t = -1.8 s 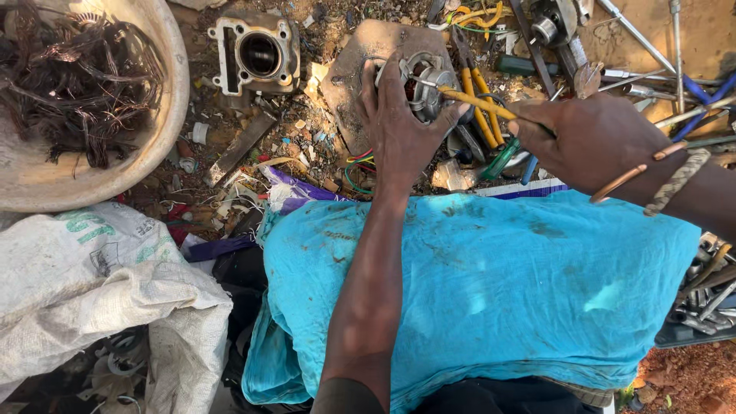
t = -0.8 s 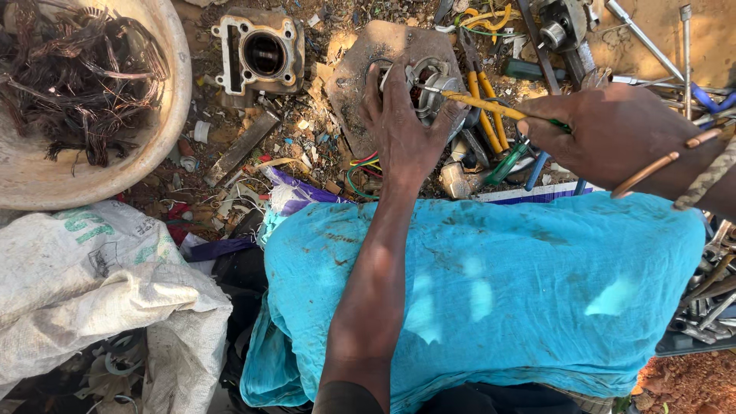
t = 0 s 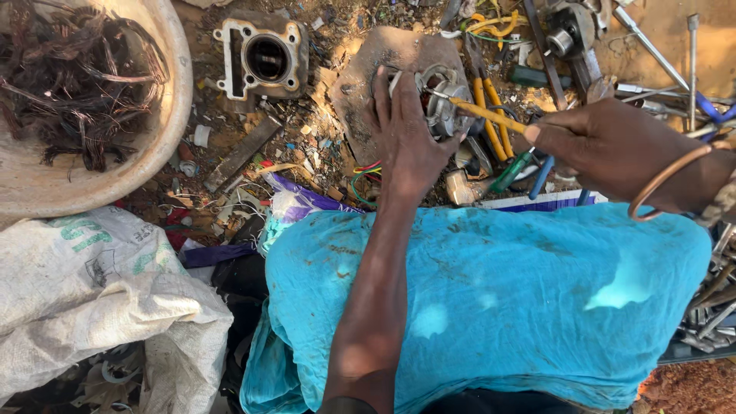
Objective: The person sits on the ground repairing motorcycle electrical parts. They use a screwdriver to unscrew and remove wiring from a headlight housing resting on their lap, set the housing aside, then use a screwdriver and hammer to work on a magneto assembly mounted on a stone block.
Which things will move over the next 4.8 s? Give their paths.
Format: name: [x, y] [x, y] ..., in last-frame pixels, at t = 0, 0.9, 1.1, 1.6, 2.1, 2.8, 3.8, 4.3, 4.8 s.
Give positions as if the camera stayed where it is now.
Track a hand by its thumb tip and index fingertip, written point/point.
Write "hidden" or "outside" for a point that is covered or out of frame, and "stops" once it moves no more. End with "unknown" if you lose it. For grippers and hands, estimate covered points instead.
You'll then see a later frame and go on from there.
yellow-shaft screwdriver with green handle: [513, 125] [523, 128] [520, 139] [590, 102] [569, 93] [595, 76] stops
round metal motor assembly with wires: [435, 99] [438, 98] [433, 98] [420, 104] stops
flat metal bar: [244, 153] [244, 153] [244, 153] [244, 153] [244, 153] [250, 130] [247, 112] [248, 114] [253, 107]
metal-handled hammer: [478, 187] [478, 187] [478, 187] [478, 187] [478, 187] [478, 187] [478, 187] [478, 187] [495, 170]
green-handled screwdriver with steel shaft: [524, 159] [524, 159] [524, 159] [524, 159] [524, 159] [524, 159] [524, 159] [557, 163] [563, 133]
blue-handled metal snips: [558, 167] [558, 167] [558, 167] [558, 167] [558, 167] [558, 167] [558, 167] [615, 118] [683, 114]
left hand: [464, 137]/[405, 69] [471, 121]/[404, 66] [468, 116]/[404, 56] [339, 96]/[309, 76] [166, 161]/[156, 149] [249, 124]/[225, 109] [201, 139]/[211, 134] stops
right hand: [534, 137]/[557, 165] [538, 135]/[568, 121] [529, 144]/[561, 135] [553, 141]/[544, 133] [535, 119]/[543, 93] [537, 114]/[548, 101] [499, 140]/[570, 107] [553, 121]/[618, 95] [472, 180]/[486, 156]

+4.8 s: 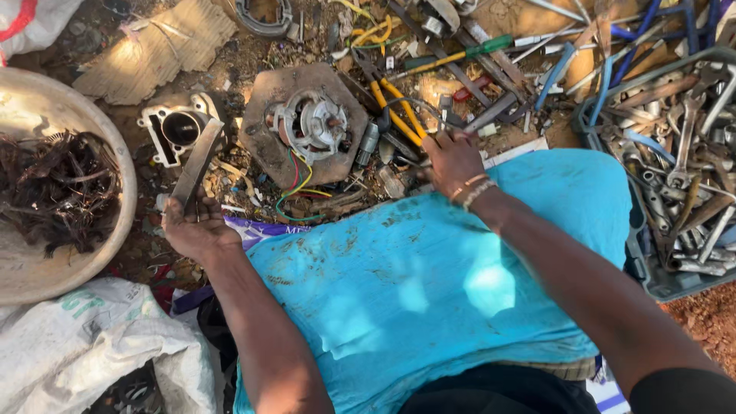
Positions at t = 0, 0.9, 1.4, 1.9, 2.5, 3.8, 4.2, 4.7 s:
flat metal bar: [194, 168] [203, 138] [268, 131] [246, 132] [301, 136] [303, 131] [299, 133] [279, 151]
metal-handled hammer: [437, 155] [439, 150] [443, 153] [435, 230] [443, 230] [387, 156] [360, 170] [420, 135]
green-handled screwdriver with steel shaft: [465, 106] [451, 54] stops
left hand: [169, 205]/[174, 197] [203, 180]/[194, 162] [269, 171]/[247, 157] [267, 160]/[252, 144] [307, 175]/[290, 155] [302, 178]/[287, 148] [300, 177]/[286, 146] [287, 172]/[271, 153]
right hand: [422, 171]/[427, 146] [483, 85]/[479, 101] [491, 102]/[513, 78] [464, 273]/[450, 236] [429, 211]/[421, 214] [391, 175]/[398, 175] [365, 182]/[372, 179] [422, 149]/[430, 154]

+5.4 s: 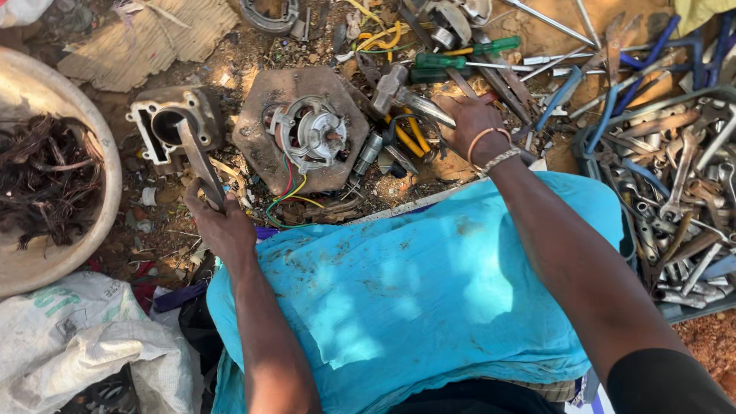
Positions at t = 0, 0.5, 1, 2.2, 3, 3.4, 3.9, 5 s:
yellow-shaft screwdriver with green handle: [462, 52] [462, 52] [465, 58] [343, 136] [359, 121] [375, 129] [374, 121] [346, 110]
round metal motor assembly with wires: [311, 133] [311, 133] [311, 133] [323, 121] [326, 119] [323, 119] [329, 122] [322, 113]
flat metal bar: [201, 164] [242, 182] hidden [248, 169] stops
left hand: [229, 198]/[199, 183] [244, 197]/[226, 186] [241, 168]/[225, 158] [353, 123]/[310, 92] [360, 117]/[317, 87] [384, 139]/[317, 88] [378, 135]/[321, 96] [371, 123]/[307, 85]
right hand: [439, 128]/[439, 102] [452, 84]/[445, 52] [482, 81]/[496, 54] [406, 137]/[409, 112] [425, 121]/[418, 98] [428, 133]/[432, 117] [434, 129]/[446, 111] [423, 115]/[417, 88]

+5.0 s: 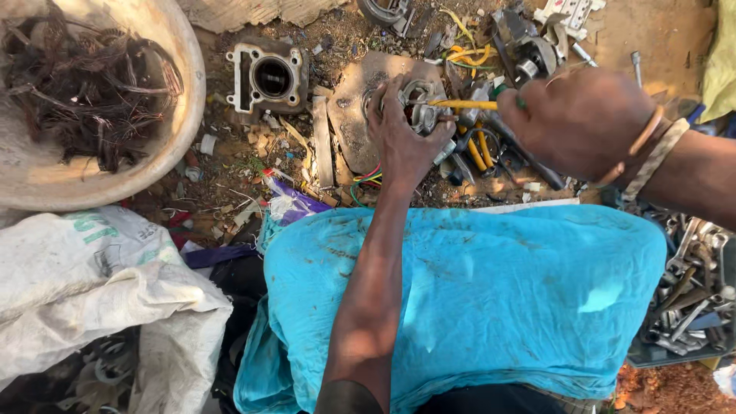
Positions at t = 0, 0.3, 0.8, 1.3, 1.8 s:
yellow-shaft screwdriver with green handle: [483, 105] [486, 107] [497, 103] [494, 105] [497, 86]
left hand: [448, 128]/[400, 78] [442, 131]/[391, 75] [435, 126]/[399, 73] stops
right hand: [520, 130]/[517, 106] [495, 113]/[508, 106] [508, 102]/[542, 98] [527, 107]/[554, 103] [526, 105]/[542, 63]

